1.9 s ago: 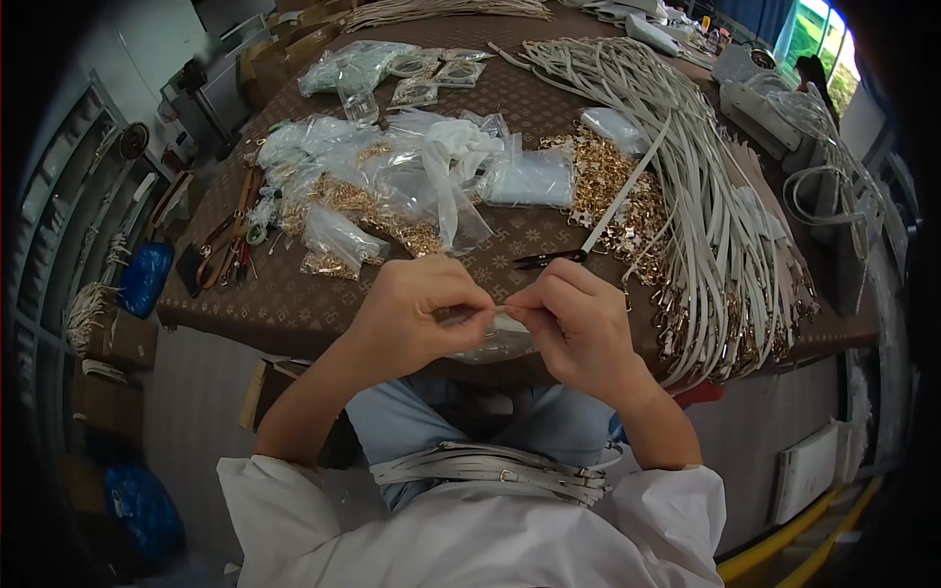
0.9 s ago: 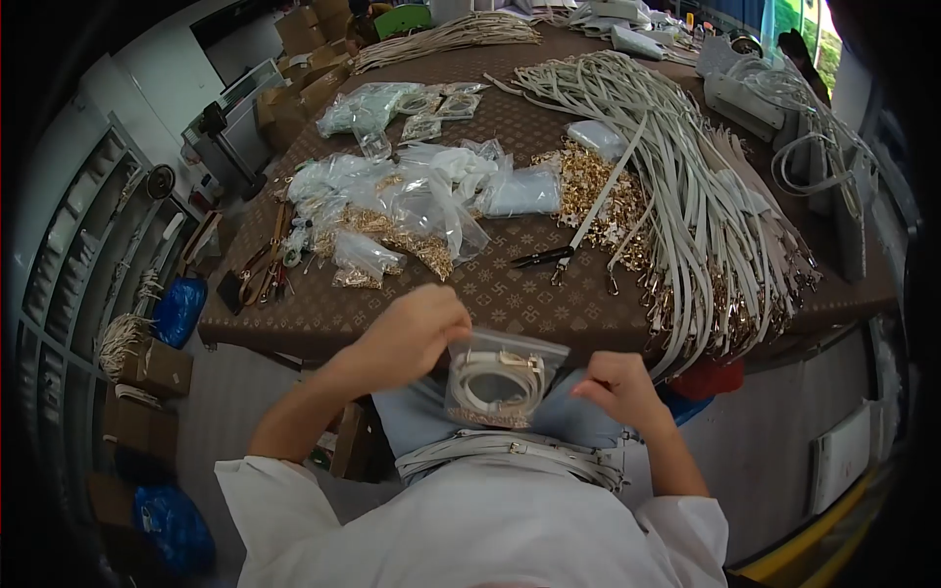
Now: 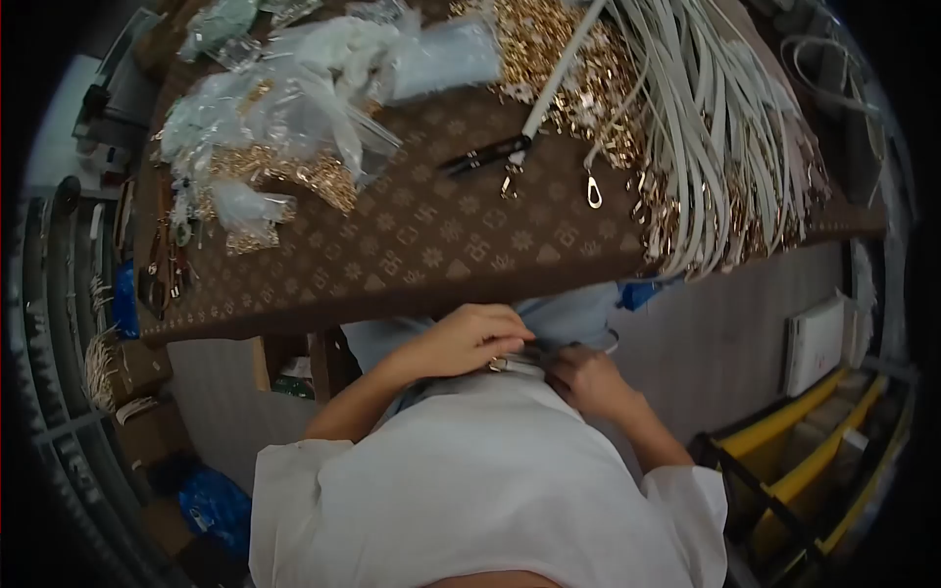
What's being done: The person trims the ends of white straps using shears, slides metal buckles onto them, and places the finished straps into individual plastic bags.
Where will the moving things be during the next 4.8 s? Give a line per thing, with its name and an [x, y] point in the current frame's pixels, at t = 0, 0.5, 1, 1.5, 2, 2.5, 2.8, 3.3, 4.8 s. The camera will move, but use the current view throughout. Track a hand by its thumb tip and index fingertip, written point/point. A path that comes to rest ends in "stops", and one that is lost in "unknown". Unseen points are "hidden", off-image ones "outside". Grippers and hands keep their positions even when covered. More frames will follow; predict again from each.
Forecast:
white strap with gold buckle and clasps: [518, 363] [499, 327] [449, 330] [436, 346] [435, 360] [379, 294] [336, 309] [348, 307] [360, 304]
black thread shears: [485, 154] [485, 154] [485, 154] [485, 154] [485, 154] [485, 154] [467, 162] [497, 185] [486, 274]
left hand: [516, 343]/[529, 336] [365, 351]/[378, 362] [362, 360]/[366, 376] [358, 374]/[370, 385] [361, 390]/[369, 383] [380, 314]/[386, 293] [324, 296]/[346, 288] [346, 325]/[365, 298] [353, 324]/[375, 305]
right hand: [557, 380]/[554, 370] [673, 326]/[673, 305] [560, 293]/[562, 299] [544, 304]/[554, 312] [529, 324]/[537, 320] [397, 318]/[396, 322] [447, 189]/[442, 175] [440, 227]/[432, 200] [417, 307]/[408, 260]

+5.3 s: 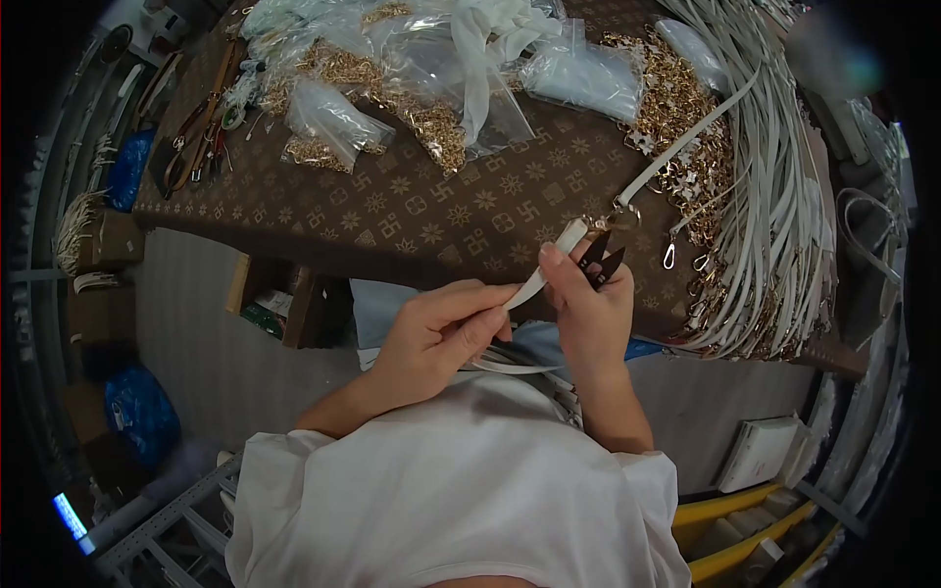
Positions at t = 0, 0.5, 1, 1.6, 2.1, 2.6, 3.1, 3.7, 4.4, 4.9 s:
white strap with gold buckle and clasps: [522, 294] [515, 306] [509, 296] [515, 297] [518, 296] [519, 298] [503, 288] [458, 280] [424, 224] [515, 332]
black thread shears: [600, 263] [604, 266] [532, 308] [536, 313] [539, 317] [550, 307] [585, 266] [595, 178] stops
left hand: [490, 302]/[520, 293] [489, 317]/[523, 308] [484, 307]/[512, 293] [484, 310]/[520, 295] [489, 309]/[525, 294] [495, 315]/[524, 287] [483, 302]/[518, 280] [343, 218]/[352, 203] [341, 267]/[402, 264] [503, 329]/[513, 349]
right hand: [546, 254]/[543, 272] [564, 264]/[554, 283] [528, 328]/[543, 284] unknown

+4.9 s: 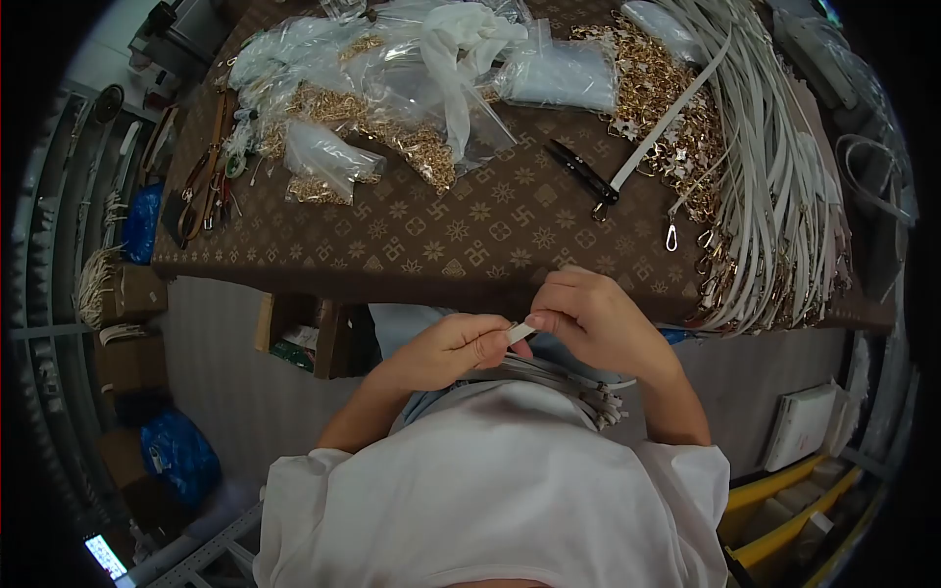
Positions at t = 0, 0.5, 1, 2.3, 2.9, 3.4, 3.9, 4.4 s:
white strap with gold buckle and clasps: [519, 334] [442, 282] [457, 276] [424, 252] [488, 341] [477, 346] [461, 315] [439, 307]
black thread shears: [584, 172] [584, 172] [584, 172] [584, 172] [584, 172] [584, 172] [584, 172] [591, 212]
left hand: [506, 333]/[522, 352] [417, 248]/[437, 193] [394, 245]/[415, 291] [394, 243]/[416, 191] [515, 408]/[487, 371] [509, 402]/[488, 372] [482, 345]/[484, 334] [462, 329]/[463, 319]
right hand: [536, 320]/[546, 313] [524, 372]/[515, 357] [547, 334]/[551, 326] [535, 351]/[522, 347] [568, 392]/[542, 366] [562, 391]/[558, 351] [570, 257]/[572, 238] [572, 229]/[576, 212]

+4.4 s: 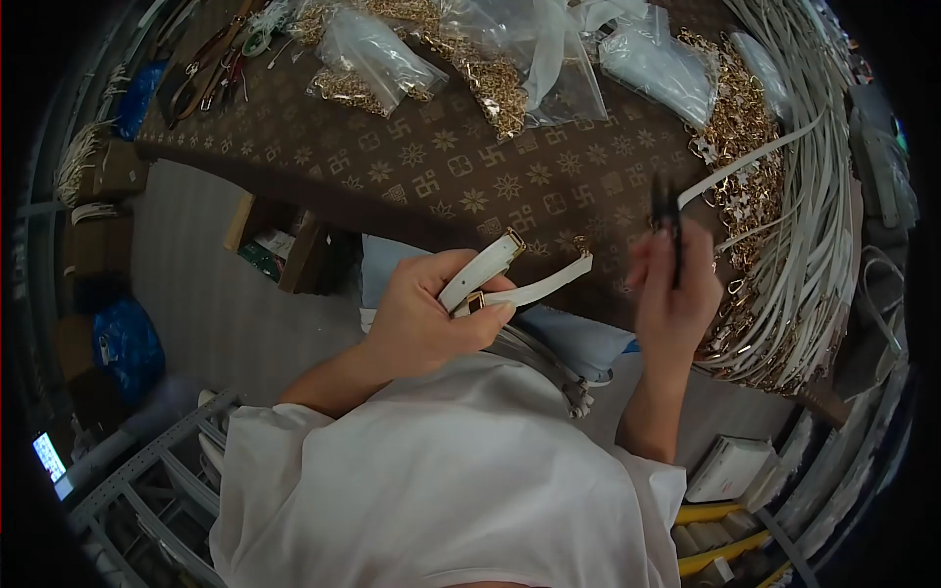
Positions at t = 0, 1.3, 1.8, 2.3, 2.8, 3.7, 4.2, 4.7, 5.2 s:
white strap with gold buckle and clasps: [481, 278] [491, 286] [494, 281] [494, 280] [497, 284] [528, 283] [532, 301] [524, 285] [528, 286]
black thread shears: [668, 228] [579, 308] [565, 312] [564, 312] [566, 314] [638, 314] [646, 282] [583, 320] [590, 315]
left hand: [502, 312]/[505, 299] [516, 321]/[516, 303] [516, 312]/[526, 290] [516, 315]/[523, 288] [521, 322]/[528, 294] [539, 304]/[555, 299] [542, 308]/[563, 323] [534, 294]/[557, 303] [533, 298]/[551, 308]
right hand: [646, 239]/[655, 223] [569, 330]/[594, 292] [560, 331]/[582, 292] [559, 332]/[581, 297] [563, 335]/[583, 301] [590, 293]/[586, 292] [610, 272]/[593, 293] [583, 335]/[610, 292] [576, 332]/[603, 295]

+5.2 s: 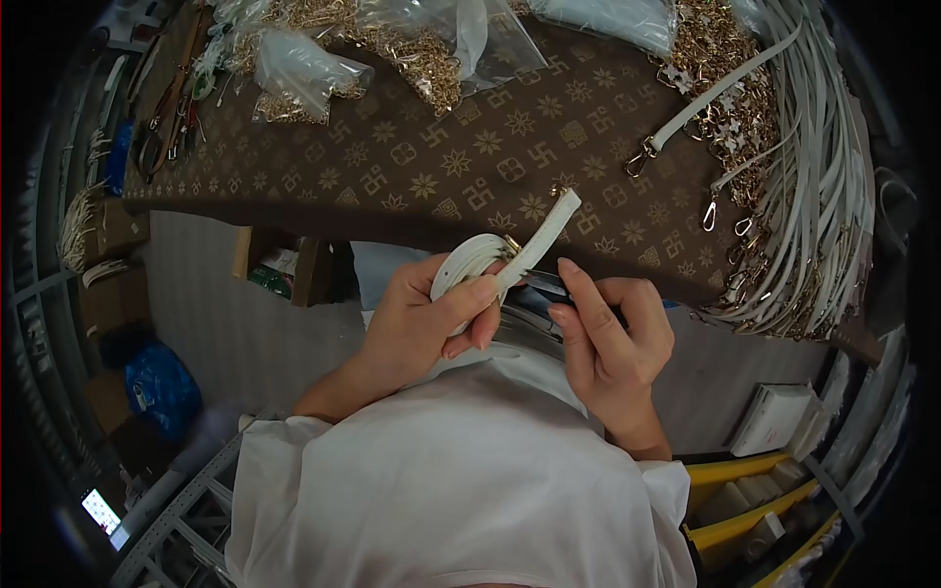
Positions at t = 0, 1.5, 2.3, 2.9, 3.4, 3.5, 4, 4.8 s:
white strap with gold buckle and clasps: [479, 268] [472, 265] [470, 266] [457, 261] [485, 289] [491, 295] [471, 309] [489, 262]
black thread shears: [554, 288] [535, 288] [535, 289] [683, 137] stops
left hand: [485, 280]/[511, 286] [480, 276]/[509, 281] [479, 284]/[503, 285] [462, 268]/[495, 274] [473, 288]/[492, 326] [475, 290]/[488, 333] [468, 278]/[473, 312] [483, 242]/[496, 248]
right hand: [548, 309]/[566, 263] [541, 311]/[563, 265] [543, 310]/[561, 270] [599, 214]/[626, 163] [515, 291]/[517, 271] [506, 293]/[505, 268] [497, 321]/[509, 313] [518, 267]/[526, 268]

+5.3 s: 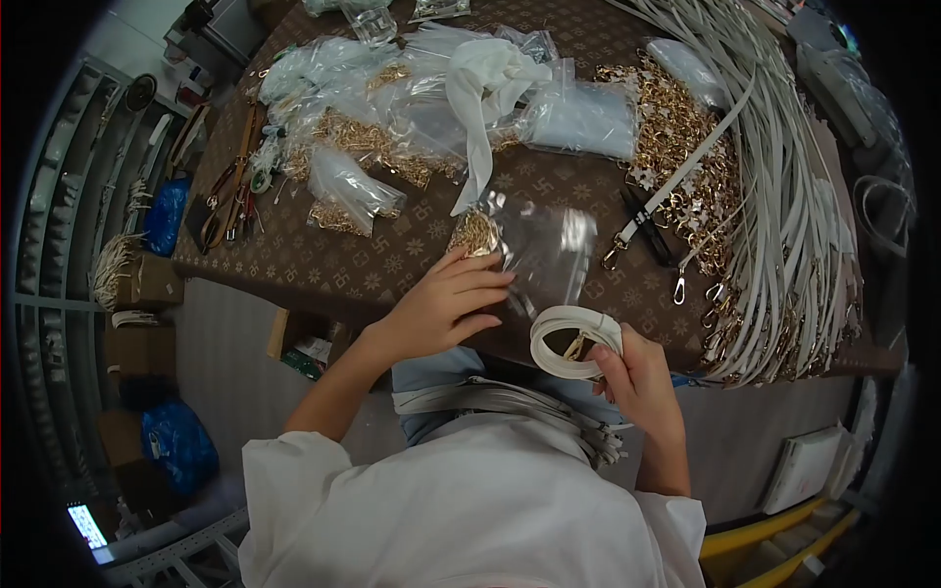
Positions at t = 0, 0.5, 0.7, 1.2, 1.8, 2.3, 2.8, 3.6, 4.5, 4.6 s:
white strap with gold buckle and clasps: [575, 341] [574, 381] [574, 382] [553, 369] [517, 361] [544, 338] [531, 309] [543, 302] [519, 272] [512, 277]
clear zip bag with gold chain: [529, 253] [496, 278] [513, 254] [498, 258] [504, 261] [508, 259] [506, 273] [517, 278] [526, 286] [520, 292]
left hand: [489, 319]/[495, 290] [527, 359]/[536, 305] [539, 337]/[542, 271] [509, 332]/[520, 310] [509, 278]/[511, 266] [529, 316]/[534, 307] [546, 343]/[551, 331] [513, 294]/[532, 286] [531, 301]/[551, 295] [518, 305]/[539, 299]
right hand: [593, 347]/[594, 351] [589, 391]/[601, 388] [590, 392]/[602, 390] [570, 378]/[571, 354] [539, 367]/[552, 359] [563, 335]/[552, 354] [550, 324]/[536, 342] [564, 335]/[576, 308] [556, 322]/[567, 299] [569, 324]/[574, 316]

